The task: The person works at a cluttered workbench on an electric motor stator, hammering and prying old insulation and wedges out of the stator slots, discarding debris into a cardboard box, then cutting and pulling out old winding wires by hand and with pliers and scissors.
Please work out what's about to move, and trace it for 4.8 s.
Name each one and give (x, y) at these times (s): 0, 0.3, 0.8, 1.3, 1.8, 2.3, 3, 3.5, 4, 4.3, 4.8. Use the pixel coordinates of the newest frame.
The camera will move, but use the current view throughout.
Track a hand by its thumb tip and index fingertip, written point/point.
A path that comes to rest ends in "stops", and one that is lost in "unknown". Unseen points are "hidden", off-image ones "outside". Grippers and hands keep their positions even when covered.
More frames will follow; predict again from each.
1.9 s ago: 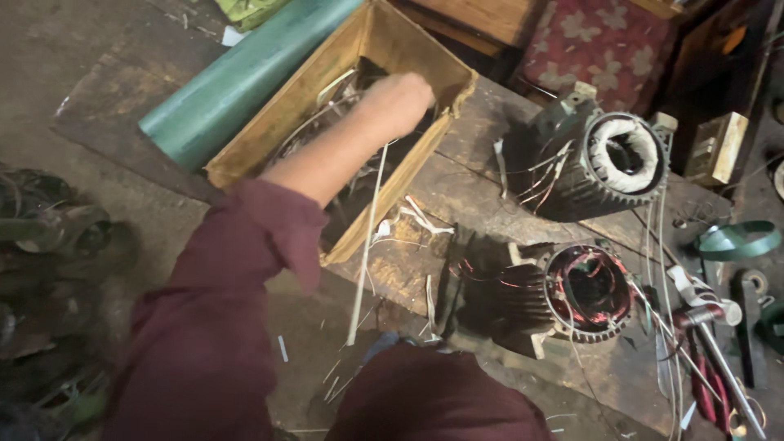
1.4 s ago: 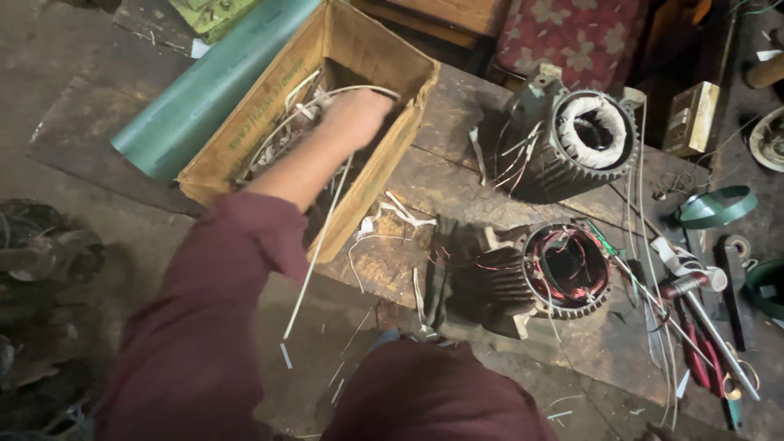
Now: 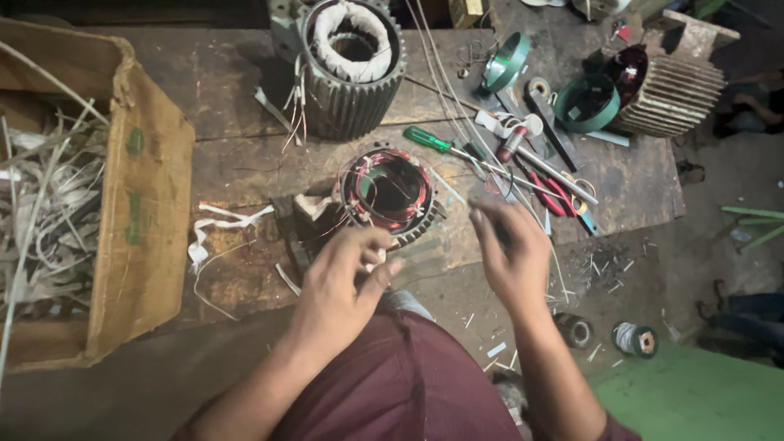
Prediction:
brass-handled scissors: (564, 189) (564, 189) (564, 189) (564, 189) (558, 195) (519, 228) (528, 221) (527, 214) (569, 198) stops
white insulating sleeve: (448, 186) (442, 181) (537, 255) (549, 204) (533, 167) (539, 174) (541, 180) (510, 193) (551, 211) (580, 223) (641, 250)
left hand: (398, 268)/(387, 240) (417, 271)/(429, 245) (491, 262)/(504, 246) (518, 225)/(512, 216) (507, 191)/(504, 186) (525, 180)/(517, 173) (536, 184)/(525, 181) (536, 189)/(521, 183) (573, 270)/(583, 257) (604, 297)/(640, 287) (451, 198)/(459, 175)
right hand: (472, 221)/(471, 208) (469, 218)/(464, 199) (540, 250)/(540, 240) (607, 185)/(613, 166) (566, 221)/(570, 219) (530, 255)/(517, 256) (538, 251)/(539, 259) (537, 234)/(542, 236) (575, 250)/(564, 249) (570, 274)/(551, 260) (649, 253)/(621, 251)

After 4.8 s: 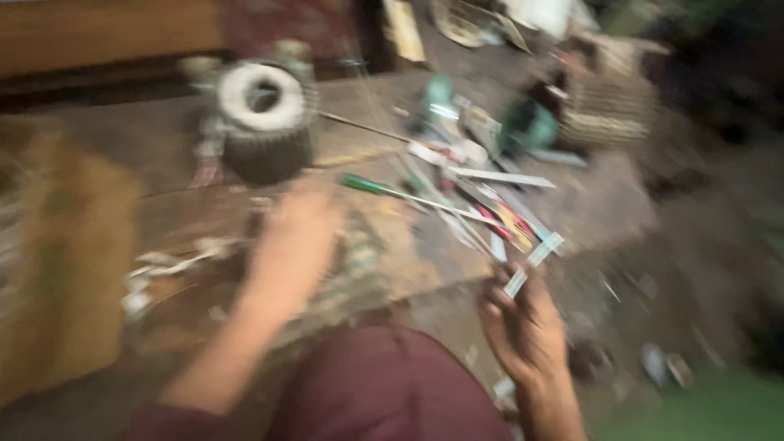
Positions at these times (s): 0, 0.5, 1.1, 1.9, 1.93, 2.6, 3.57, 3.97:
white insulating sleeve: (529, 267) (558, 309) (543, 318) (500, 302) (501, 303) (499, 325) (387, 221) (329, 199)
copper lead wire: hidden (368, 234) (426, 295) (351, 242) (350, 241) (354, 246) (360, 221) (370, 234)
left hand: (334, 230)/(342, 208) (332, 230)/(346, 223) (404, 296)/(422, 286) (428, 310)/(433, 295) (429, 310)/(433, 295) (429, 311)/(436, 297) (342, 220)/(372, 192) (327, 221)/(333, 208)
right hand: (541, 269)/(513, 270) (572, 320)/(550, 309) (555, 346)/(542, 322) (485, 323)/(508, 308) (485, 323)/(508, 308) (471, 332)/(492, 324) (372, 229)/(372, 223) (406, 289)/(396, 277)

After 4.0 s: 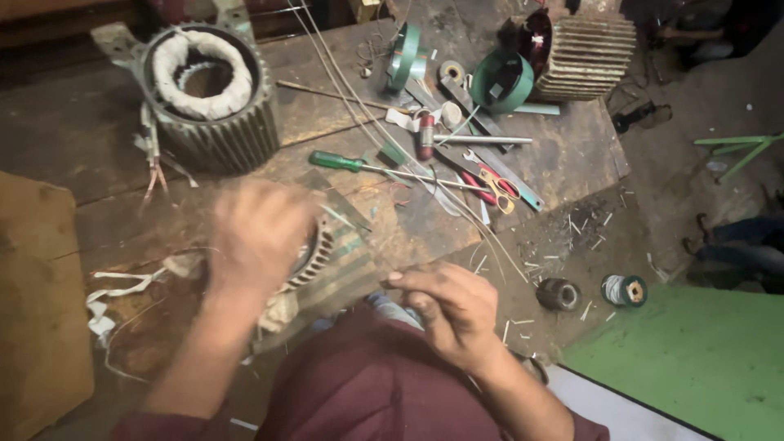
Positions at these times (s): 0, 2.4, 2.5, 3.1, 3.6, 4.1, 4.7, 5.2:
brass-handled scissors: (490, 183) (593, 270) (569, 270) (521, 212) (516, 204) (537, 192) (523, 180) (523, 180)
tan insulating sleeve: hidden hidden hidden (520, 155) (525, 151) (502, 194) (467, 261) (453, 252)
left hand: (312, 219)/(317, 204) (36, 148)/(23, 129) (147, 158)/(133, 137) (515, 165)/(512, 155) (526, 158)/(529, 145) (505, 213)/(509, 195) (446, 321)/(447, 296) (283, 330)/(293, 309)
right hand: (415, 291)/(401, 277) (571, 304)/(571, 289) (544, 307)/(541, 295) (521, 255)/(503, 259) (523, 234)/(510, 243) (528, 195)/(516, 198) (486, 273)/(470, 263) (456, 269)/(446, 257)

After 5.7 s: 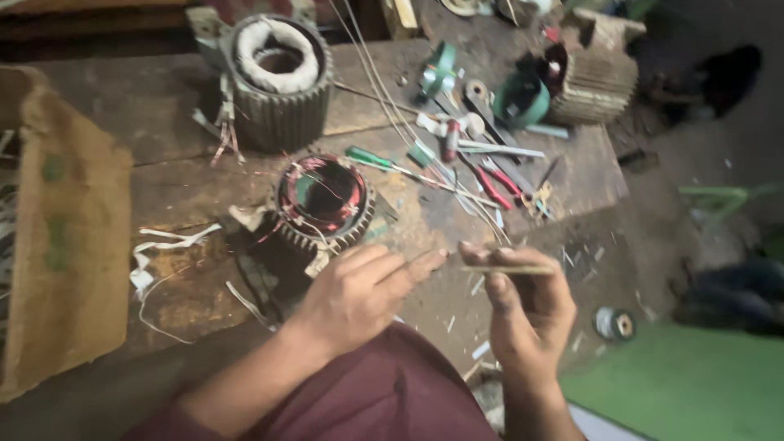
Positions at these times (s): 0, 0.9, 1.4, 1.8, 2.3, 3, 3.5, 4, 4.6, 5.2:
tan insulating sleeve: (505, 268) (357, 268) hidden hidden hidden hidden (301, 246) stops
flat steel scraping blade: (466, 198) (466, 198) (466, 198) (466, 198) (441, 229) (469, 217) (307, 301) (286, 340) (282, 346) (268, 336)
copper lead wire: (333, 245) (335, 252) (327, 232) (321, 218) (314, 200) (310, 203) (272, 303) (253, 312) (252, 317) (262, 311)
left hand: (403, 286)/(440, 250) (330, 272)/(351, 244) (322, 251)/(327, 234) (304, 235)/(307, 217) (308, 220)/(312, 195) (314, 219)/(306, 198) (248, 339)/(265, 336) (248, 362)/(257, 349) (239, 375)/(247, 361) (239, 356)/(247, 342)
right hand: (493, 279)/(501, 255) (380, 291)/(379, 271) (431, 232)/(432, 220) (454, 219)/(465, 195) (464, 251)/(455, 236) (471, 232)/(464, 236) (350, 316)/(356, 306) (318, 341)/(311, 320) (316, 345)/(307, 335) (307, 329)/(312, 317)

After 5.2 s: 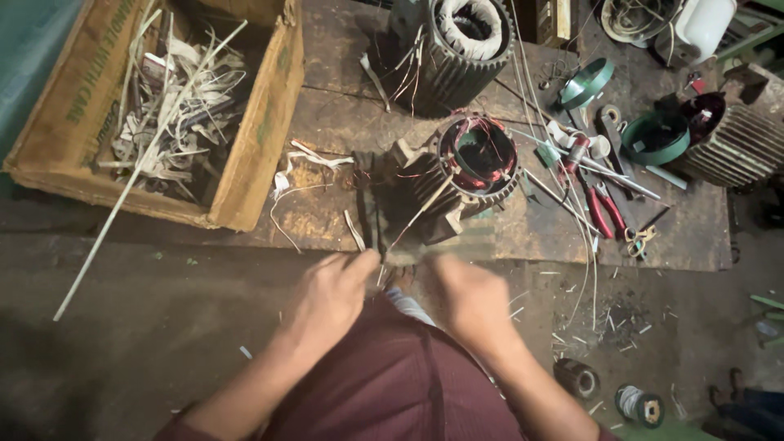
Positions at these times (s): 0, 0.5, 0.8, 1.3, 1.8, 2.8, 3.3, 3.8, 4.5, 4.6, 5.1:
flat steel scraping blade: (414, 257) (387, 267) (379, 263) (384, 256) (382, 252) (390, 231) (403, 245) (376, 265) (428, 212) (450, 207) (387, 250)
left hand: (368, 270)/(378, 262) (356, 280)/(365, 269) (355, 285)/(369, 267) (362, 272)/(371, 255) (356, 276)/(365, 263) (348, 276)/(362, 259) (375, 275)/(380, 271) (343, 279)/(359, 257) (348, 283)/(360, 269) stops
right hand: (428, 270)/(435, 261) (416, 274)/(422, 263) (420, 272)/(424, 265) (413, 273)/(416, 256) (411, 273)/(413, 257) (412, 267)/(414, 256) (416, 267)/(419, 256) (397, 280)/(402, 262) (423, 240)/(418, 219) (441, 219)/(438, 203) (402, 276)/(411, 264)

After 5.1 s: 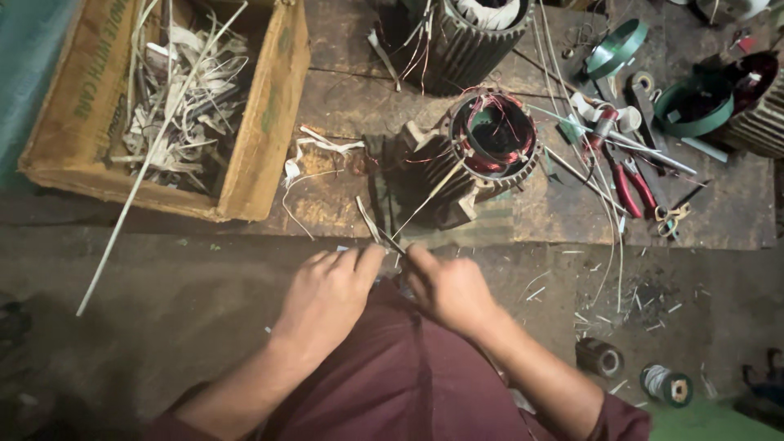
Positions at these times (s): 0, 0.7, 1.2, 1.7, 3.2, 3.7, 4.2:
flat steel scraping blade: (393, 243) (398, 242) (394, 247) (446, 207) (394, 245) stops
left hand: (363, 272)/(371, 255) (352, 267)/(370, 245) (357, 269)/(374, 247) (375, 268)/(385, 251) (353, 261)/(371, 244) (361, 258)/(367, 248) (354, 255)/(366, 243)
right hand: (415, 262)/(424, 250) (410, 251)/(422, 244) (415, 251)/(423, 243) (435, 246)/(440, 221) (410, 256)/(412, 241) (412, 267)/(410, 249) (411, 251)/(416, 228)

